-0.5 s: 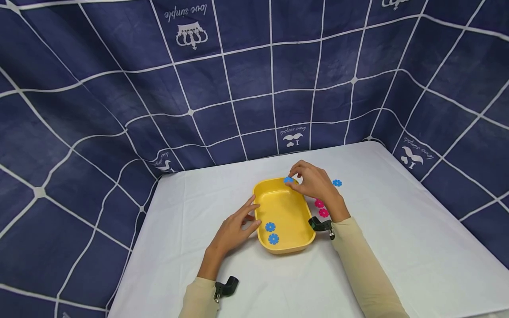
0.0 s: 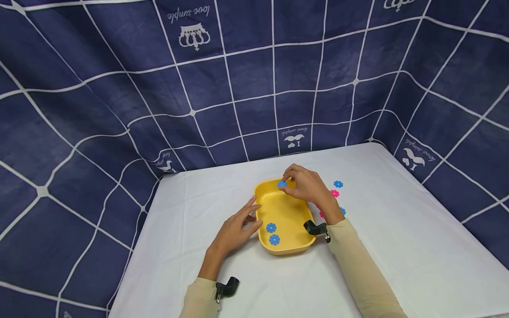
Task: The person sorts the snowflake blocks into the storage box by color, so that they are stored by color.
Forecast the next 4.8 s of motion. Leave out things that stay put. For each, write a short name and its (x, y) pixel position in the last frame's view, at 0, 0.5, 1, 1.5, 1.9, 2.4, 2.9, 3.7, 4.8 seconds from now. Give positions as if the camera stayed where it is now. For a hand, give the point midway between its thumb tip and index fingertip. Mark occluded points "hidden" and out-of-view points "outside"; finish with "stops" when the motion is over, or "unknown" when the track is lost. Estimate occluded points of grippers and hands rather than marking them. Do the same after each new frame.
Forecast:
blue snowflake block: (282, 185) (273, 190) (268, 195) (267, 200) (266, 207) (267, 214) (268, 217) stops
right hand: (280, 188) (270, 194) (266, 198) (265, 203) (264, 211) (264, 219) (265, 221) (265, 221) (265, 210)

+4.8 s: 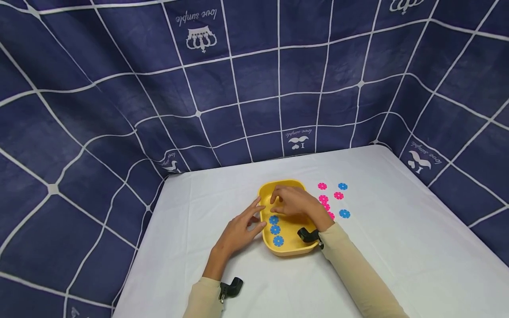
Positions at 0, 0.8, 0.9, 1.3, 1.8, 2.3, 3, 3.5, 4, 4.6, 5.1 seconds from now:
right hand: (269, 211) (269, 203) (270, 201) (279, 194) (294, 184) (307, 179) (321, 175) (328, 174) (338, 172) (342, 181) (343, 187)

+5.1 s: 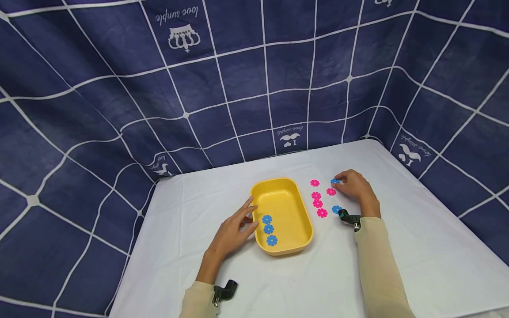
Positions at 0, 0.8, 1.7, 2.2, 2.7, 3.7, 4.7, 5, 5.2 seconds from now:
blue snowflake block: (335, 182) (334, 182) (332, 172) (329, 166) (323, 164) (301, 169) (278, 176) (273, 180) (269, 183)
right hand: (335, 184) (335, 185) (332, 175) (330, 168) (323, 167) (301, 171) (276, 180) (271, 183) (266, 186)

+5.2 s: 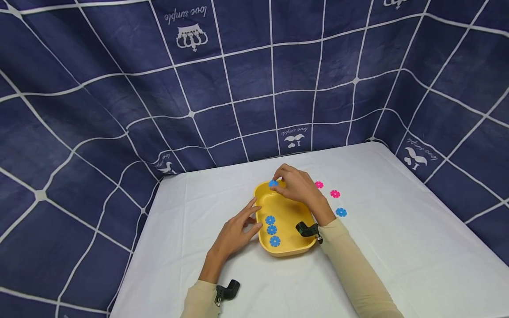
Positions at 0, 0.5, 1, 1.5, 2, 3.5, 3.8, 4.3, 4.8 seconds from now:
blue snowflake block: (274, 184) (269, 190) (268, 193) (267, 199) (267, 206) (268, 210) stops
right hand: (271, 186) (266, 194) (265, 196) (264, 202) (263, 209) (264, 211) (263, 207) (264, 204) (264, 203)

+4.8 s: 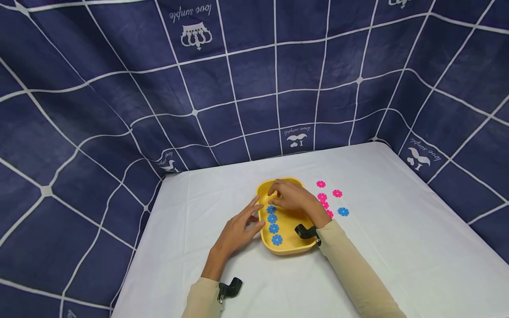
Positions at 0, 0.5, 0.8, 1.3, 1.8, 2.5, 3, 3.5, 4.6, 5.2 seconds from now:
right hand: (266, 201) (267, 200) (268, 199) (277, 194) (288, 190) (307, 181) (326, 176) (337, 177) (343, 211) (343, 213)

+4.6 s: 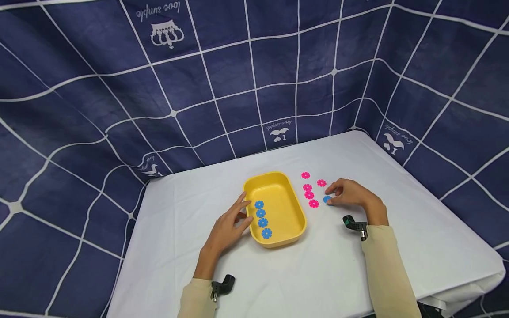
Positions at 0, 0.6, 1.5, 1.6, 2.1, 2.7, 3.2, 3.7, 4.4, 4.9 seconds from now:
blue snowflake block: (327, 199) (327, 199) (322, 189) (321, 187) (310, 177) (301, 169) (285, 172) (268, 174) (253, 180) (251, 185)
right hand: (326, 200) (327, 202) (322, 192) (320, 190) (309, 180) (301, 174) (285, 176) (266, 177) (251, 183) (248, 188)

